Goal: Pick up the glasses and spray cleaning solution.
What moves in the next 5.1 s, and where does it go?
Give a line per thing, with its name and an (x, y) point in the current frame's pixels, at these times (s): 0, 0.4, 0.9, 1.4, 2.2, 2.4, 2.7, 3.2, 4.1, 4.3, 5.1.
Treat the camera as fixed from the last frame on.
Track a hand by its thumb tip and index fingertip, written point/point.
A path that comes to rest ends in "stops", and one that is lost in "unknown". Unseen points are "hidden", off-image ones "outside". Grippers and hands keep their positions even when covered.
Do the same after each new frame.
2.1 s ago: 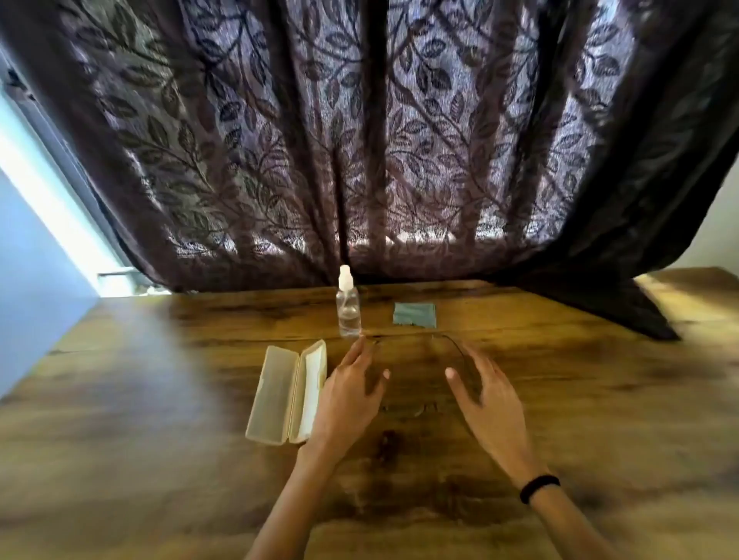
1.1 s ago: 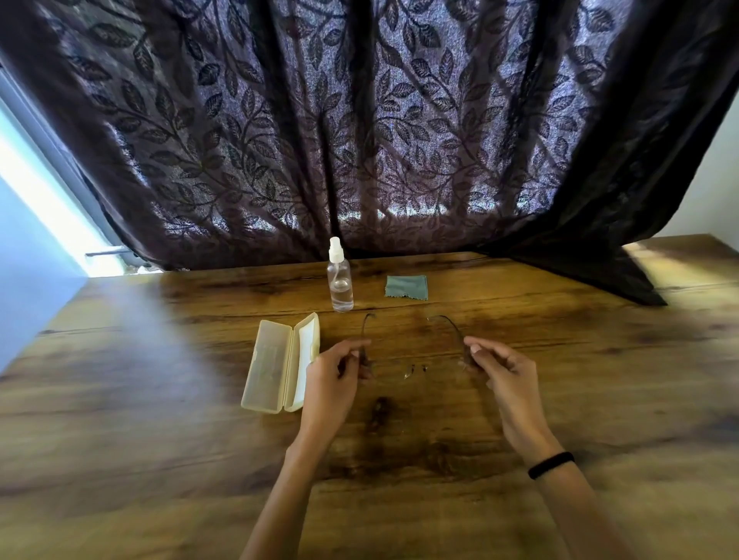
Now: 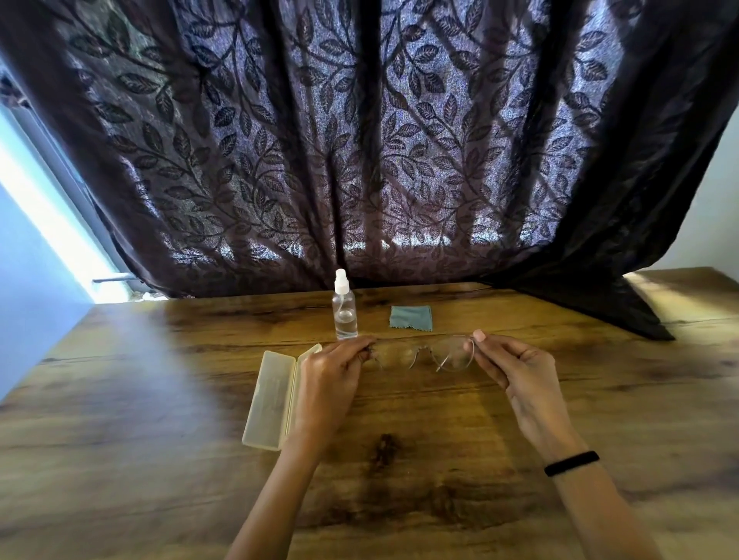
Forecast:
thin-framed eyeglasses: (421, 350) (410, 337) (366, 315) (351, 324) (357, 328) (367, 327) (373, 315) (386, 314) (394, 302) (400, 295) (398, 295)
clear spray bottle with white nozzle: (344, 309) (344, 309) (344, 309) (339, 308) (349, 296) (384, 270) (461, 281) (479, 342) (466, 328) (453, 327) (416, 352)
left hand: (363, 354)/(367, 333) (351, 347)/(350, 322) (295, 331)/(295, 308) (284, 342)/(287, 321) (288, 348)/(290, 326) (304, 344)/(305, 324) (313, 341)/(311, 313) (331, 335)/(328, 313) (344, 318)/(343, 302) (347, 310)/(349, 294) (345, 304)/(351, 292)
right hand: (481, 341)/(473, 334) (485, 332)/(473, 326) (429, 305)/(429, 292) (337, 283)/(342, 266) (350, 276)/(354, 260) (390, 246)/(390, 229) (468, 243)/(464, 229) (481, 316)/(480, 305) (447, 323)/(483, 268) (428, 316)/(452, 260) (392, 341)/(406, 288)

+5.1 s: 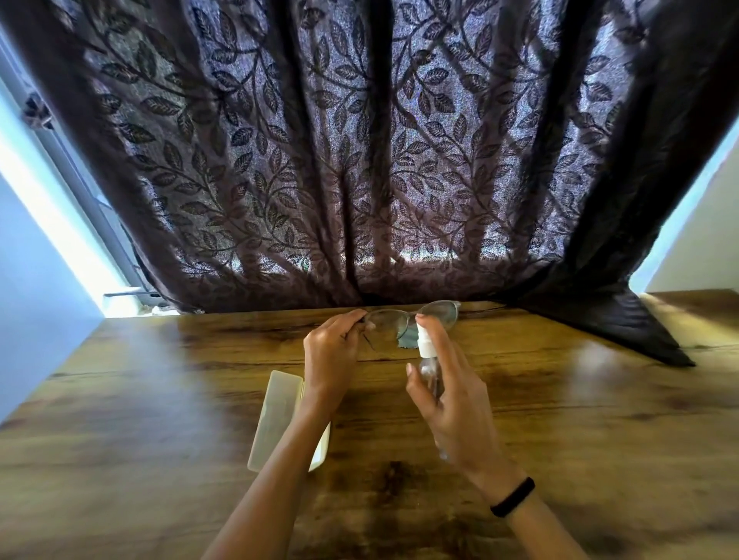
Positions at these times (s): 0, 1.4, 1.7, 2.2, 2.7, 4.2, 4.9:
thin-framed eyeglasses: (411, 315) (410, 318) (413, 319) (412, 322) (414, 310) (401, 334) (398, 327)
clear spray bottle with white nozzle: (432, 379) (527, 364) (522, 370) (518, 382) (518, 382) (518, 382) (511, 378)
left hand: (356, 323)/(362, 311) (353, 328)/(359, 313) (356, 329)/(360, 313) (354, 331)/(357, 314) (352, 320)/(354, 297) (382, 322)/(388, 311) (357, 332)/(360, 320)
right hand: (405, 364)/(420, 311) (498, 350)/(530, 323) (495, 356)/(525, 334) (527, 342)/(546, 319) (464, 316)/(467, 299) (433, 309)/(428, 283) (494, 355)/(516, 317)

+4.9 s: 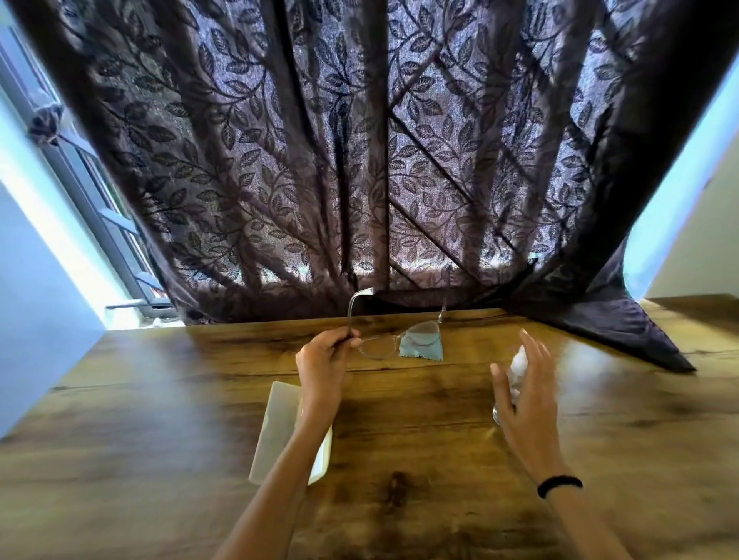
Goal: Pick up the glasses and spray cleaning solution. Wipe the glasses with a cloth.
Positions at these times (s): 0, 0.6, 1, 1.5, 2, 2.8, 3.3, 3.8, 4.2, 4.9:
thin-framed eyeglasses: (400, 337) (404, 330) (401, 326) (401, 329) (401, 329) (397, 330) (384, 323) (371, 310) (365, 309) (377, 309)
clear spray bottle with white nozzle: (512, 388) (448, 378) (417, 378) (436, 373) (478, 372) (505, 374) stops
teal microfiber cloth: (420, 346) (420, 346) (420, 346) (420, 346) (420, 346) (420, 346) (420, 346) (415, 343) (413, 342) (398, 318)
left hand: (359, 342)/(362, 330) (361, 339)/(362, 325) (356, 337)/(356, 322) (356, 336)/(358, 323) (357, 335)/(358, 322) (356, 337)/(355, 323) (340, 334)/(339, 321) (328, 321)/(325, 308) (325, 322)/(322, 305) (334, 318)/(331, 307)
right hand: (495, 364)/(515, 327) (421, 368)/(432, 320) (390, 353)/(391, 314) (410, 343)/(417, 307) (454, 337)/(461, 308) (482, 358)/(509, 338) (480, 329)/(486, 313) (426, 336)/(430, 333) (415, 345)/(423, 344) (402, 315)/(401, 299)

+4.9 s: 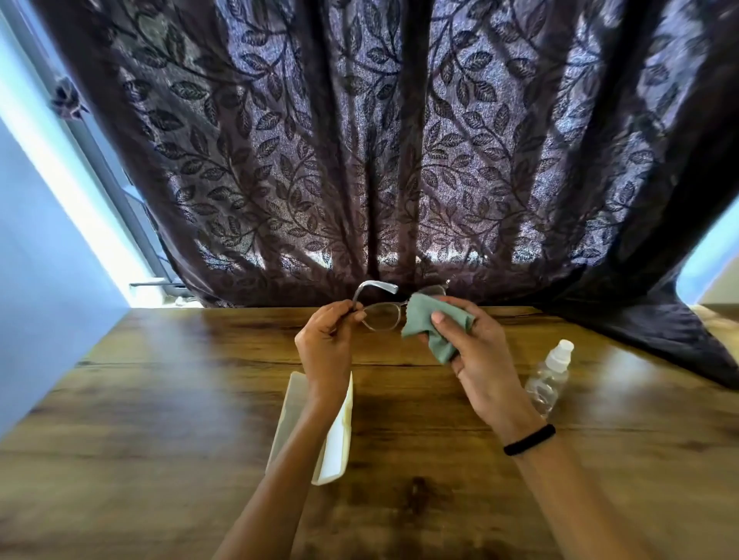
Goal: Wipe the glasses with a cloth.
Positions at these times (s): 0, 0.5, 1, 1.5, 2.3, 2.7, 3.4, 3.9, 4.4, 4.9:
thin-framed eyeglasses: (404, 305) (414, 304) (424, 300) (422, 300) (417, 294) (415, 293) (416, 297) (418, 292) (415, 301) (418, 310)
teal microfiber cloth: (435, 323) (406, 325) (409, 325) (401, 324) (413, 311) (398, 308) (419, 309) (397, 307) (414, 312) (474, 312)
left hand: (357, 312)/(355, 300) (364, 320)/(363, 303) (372, 318)/(375, 301) (370, 315)/(371, 298) (372, 315)/(368, 297) (368, 314)/(364, 295) (373, 314)/(369, 297) (368, 309)/(368, 292) (362, 308)/(365, 295) (368, 314)/(370, 302)
right hand: (433, 314)/(432, 297) (400, 355)/(380, 319) (397, 337)/(397, 289) (402, 339)/(386, 302) (420, 336)/(407, 295) (418, 332)/(379, 293) (441, 322)/(411, 297) (415, 325)/(383, 290) (435, 323)/(407, 309) (479, 298)/(485, 281)

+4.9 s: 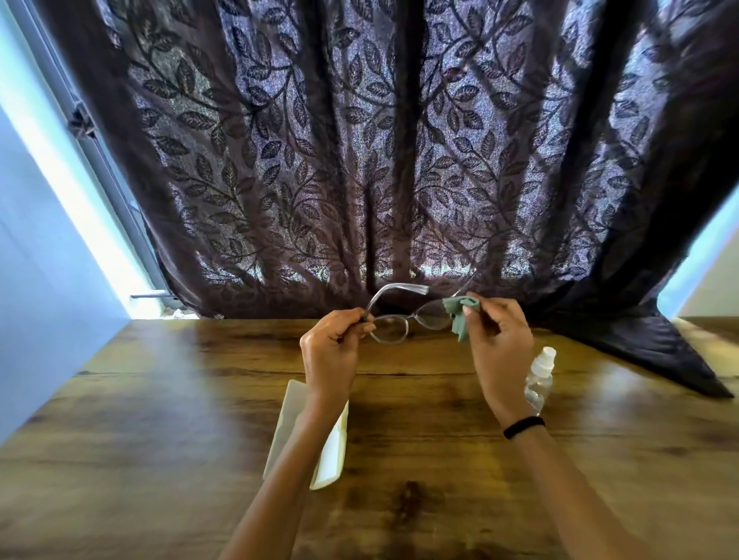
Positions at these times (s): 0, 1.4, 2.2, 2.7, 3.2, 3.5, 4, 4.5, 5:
thin-framed eyeglasses: (411, 318) (412, 312) (414, 313) (415, 310) (411, 322) (402, 324) (397, 323) (394, 326) (404, 336)
teal microfiber cloth: (460, 314) (450, 307) (447, 309) (448, 312) (441, 324) (455, 333) (453, 407) stops
left hand: (364, 322)/(366, 310) (361, 319)/(359, 303) (360, 319)/(360, 303) (365, 319)/(365, 301) (363, 324)/(358, 305) (353, 326)/(350, 311) (347, 325)/(344, 308) (342, 325)/(336, 306) (350, 326)/(324, 301)
right hand: (467, 306)/(473, 291) (436, 325)/(447, 296) (441, 328)/(438, 310) (428, 324)/(442, 292) (420, 336)/(422, 317) (447, 330)/(455, 311) (459, 386)/(458, 383) (453, 323)/(447, 306) (437, 304)/(438, 304)

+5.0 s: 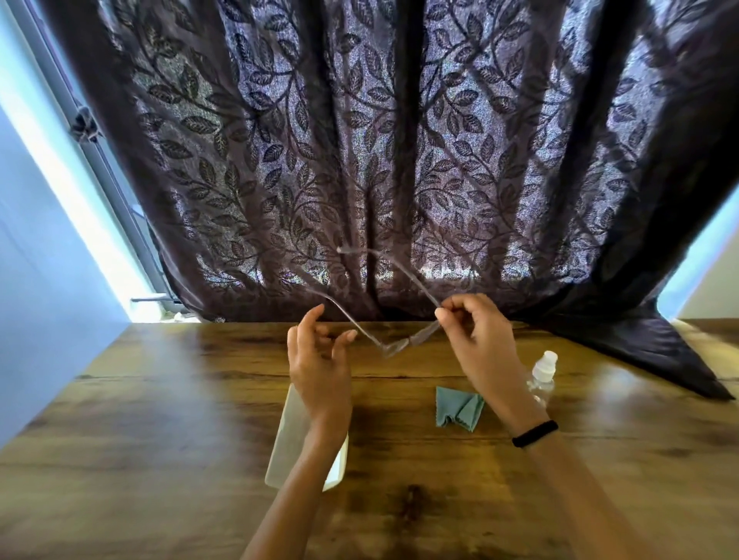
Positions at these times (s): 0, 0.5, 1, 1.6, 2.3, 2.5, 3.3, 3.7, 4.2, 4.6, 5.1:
thin-framed eyeglasses: (406, 338) (412, 343) (418, 318) (406, 317) (406, 316) (405, 309) (409, 309) (409, 314) (404, 321) (411, 326) (407, 327)
teal microfiber cloth: (460, 408) (460, 408) (460, 408) (449, 405) (404, 313) (389, 319) (380, 325) (412, 319) (385, 350) (447, 310) (420, 330)
left hand: (352, 328)/(326, 304) (412, 334)/(426, 314) (381, 324)/(388, 313) (358, 334)/(355, 322) (364, 329)/(363, 318) (365, 324)/(364, 312) (363, 333)/(367, 317) (371, 336)/(371, 323) (364, 346)/(369, 334) (366, 351)/(377, 342) (360, 352)/(364, 337)
right hand: (439, 307)/(439, 307) (424, 340)/(424, 320) (457, 316)/(450, 308) (442, 398)/(462, 379) (413, 298)/(412, 276) (393, 319)/(398, 300) (388, 334)/(381, 310) (416, 322)/(411, 308) (396, 362)/(381, 342) (452, 310)/(446, 299) (429, 344)/(419, 325)

